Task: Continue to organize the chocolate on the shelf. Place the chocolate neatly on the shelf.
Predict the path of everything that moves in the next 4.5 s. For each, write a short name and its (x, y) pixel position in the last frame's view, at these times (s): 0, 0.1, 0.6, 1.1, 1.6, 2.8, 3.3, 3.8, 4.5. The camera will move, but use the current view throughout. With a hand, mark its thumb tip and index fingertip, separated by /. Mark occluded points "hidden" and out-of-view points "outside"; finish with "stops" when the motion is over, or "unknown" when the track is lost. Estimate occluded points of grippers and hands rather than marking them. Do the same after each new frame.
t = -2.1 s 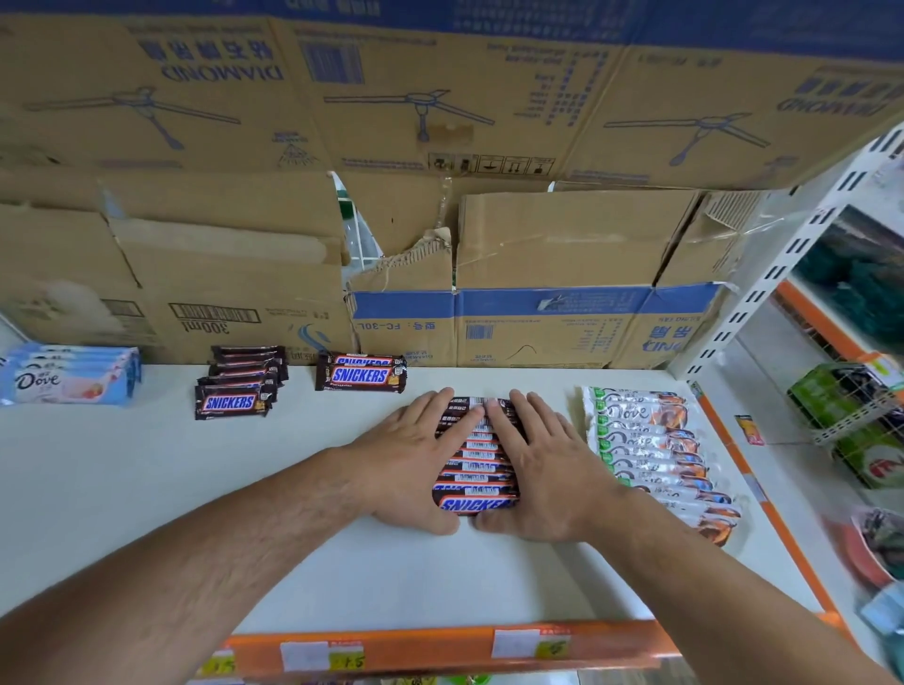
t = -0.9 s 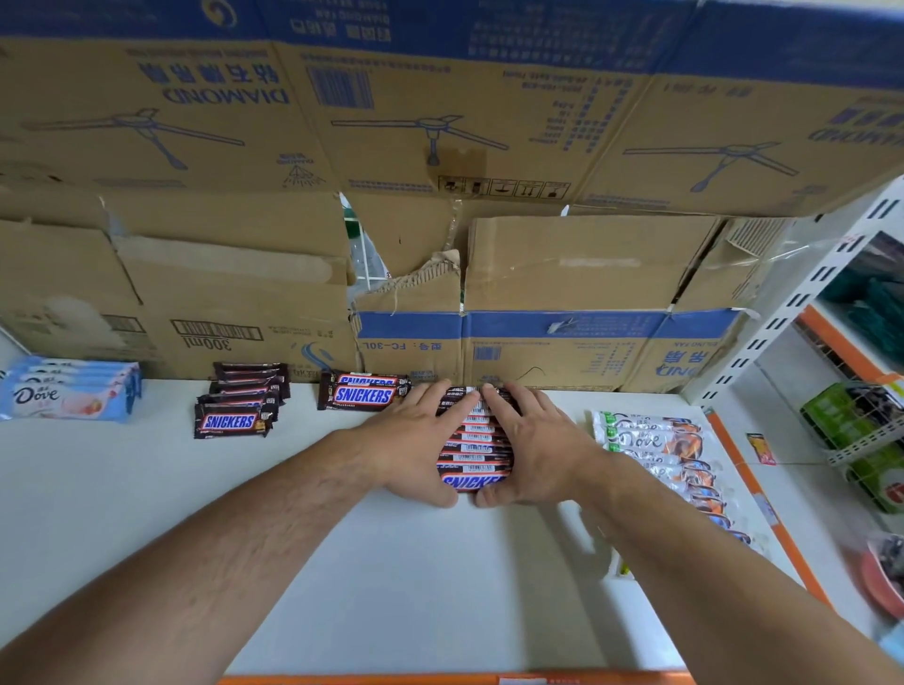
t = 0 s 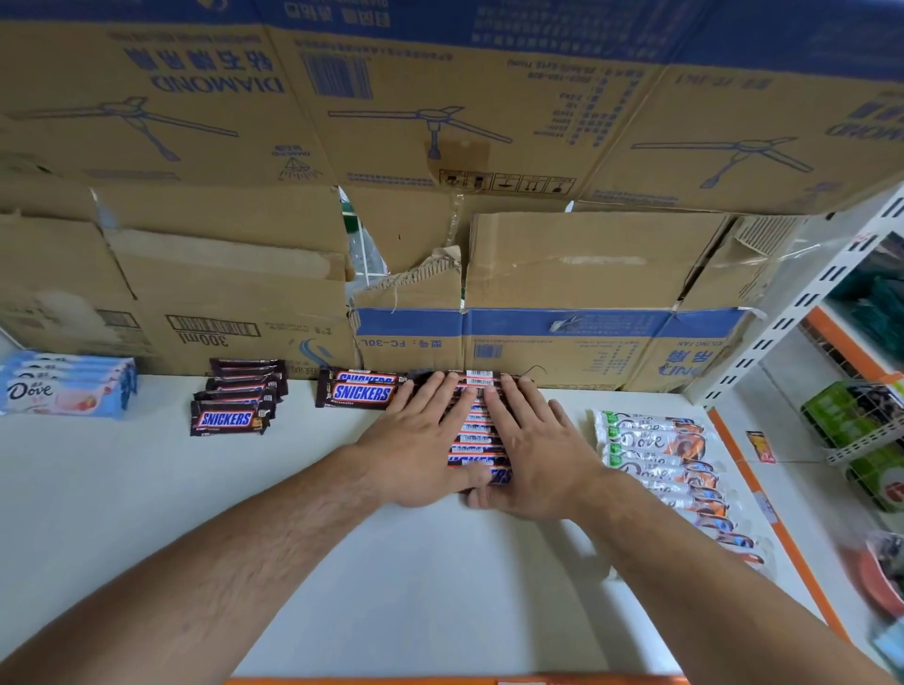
left hand: (489, 467)/(470, 384) (488, 458)/(471, 381) (477, 450)/(464, 384) (465, 470)/(459, 400) (461, 490)/(461, 435) (476, 432)/(469, 381) (466, 441)/(461, 380) (447, 473)/(446, 406) (476, 535)/(479, 505)
right hand: (461, 499)/(489, 383) (460, 496)/(490, 381) (460, 504)/(498, 392) (468, 489)/(506, 406) (492, 505)/(511, 440) (458, 465)/(501, 385) (459, 481)/(509, 387) (454, 522)/(511, 415) (499, 571)/(511, 532)

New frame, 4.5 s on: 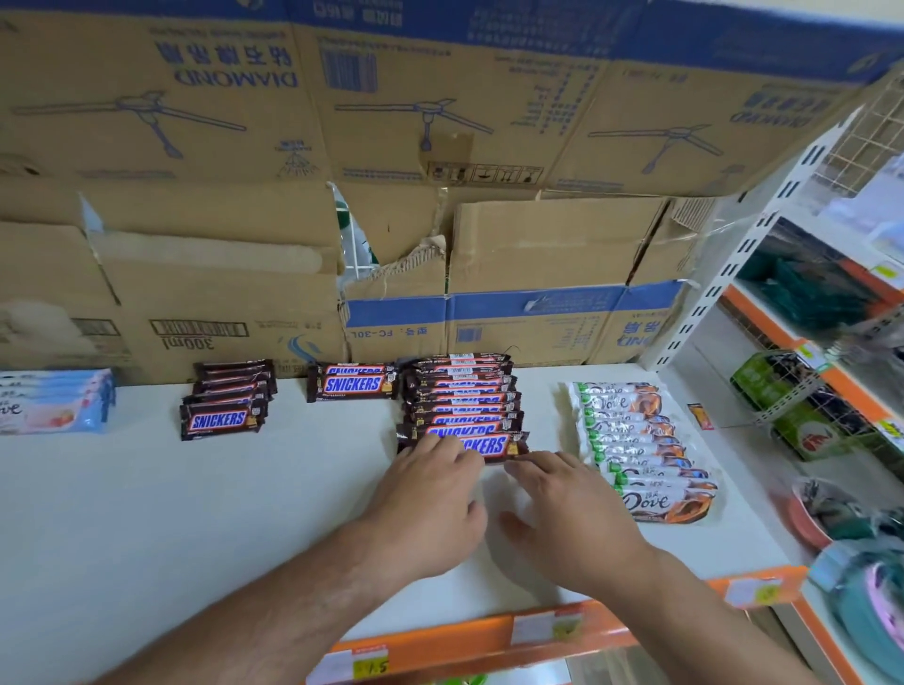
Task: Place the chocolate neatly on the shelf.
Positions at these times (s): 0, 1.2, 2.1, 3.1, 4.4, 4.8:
row of white Dove chocolate bars: (636, 449) (620, 454) (642, 478) (618, 457) (601, 390) (597, 394)
left hand: (481, 492)/(479, 469) (663, 513)/(643, 450) (674, 514)/(644, 383) (642, 513)/(611, 390) (635, 424)/(582, 350) (610, 395)/(582, 353)
right hand: (505, 519)/(509, 489) (642, 405)/(628, 385) (647, 440)/(627, 435) (678, 519)/(641, 384) (637, 424)/(629, 344) (632, 411)/(627, 354)

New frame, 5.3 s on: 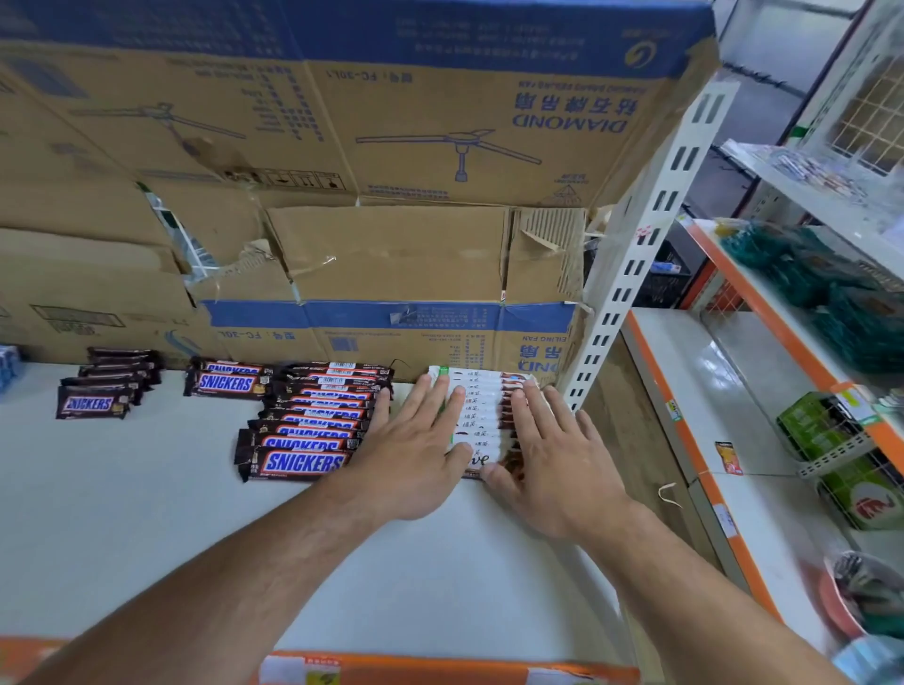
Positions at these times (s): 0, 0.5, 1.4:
left hand: (464, 439)/(458, 382) (392, 485)/(392, 418) (265, 449)/(277, 381)
right hand: (484, 457)/(521, 390) (431, 521)/(455, 453) (273, 464)/(330, 383)

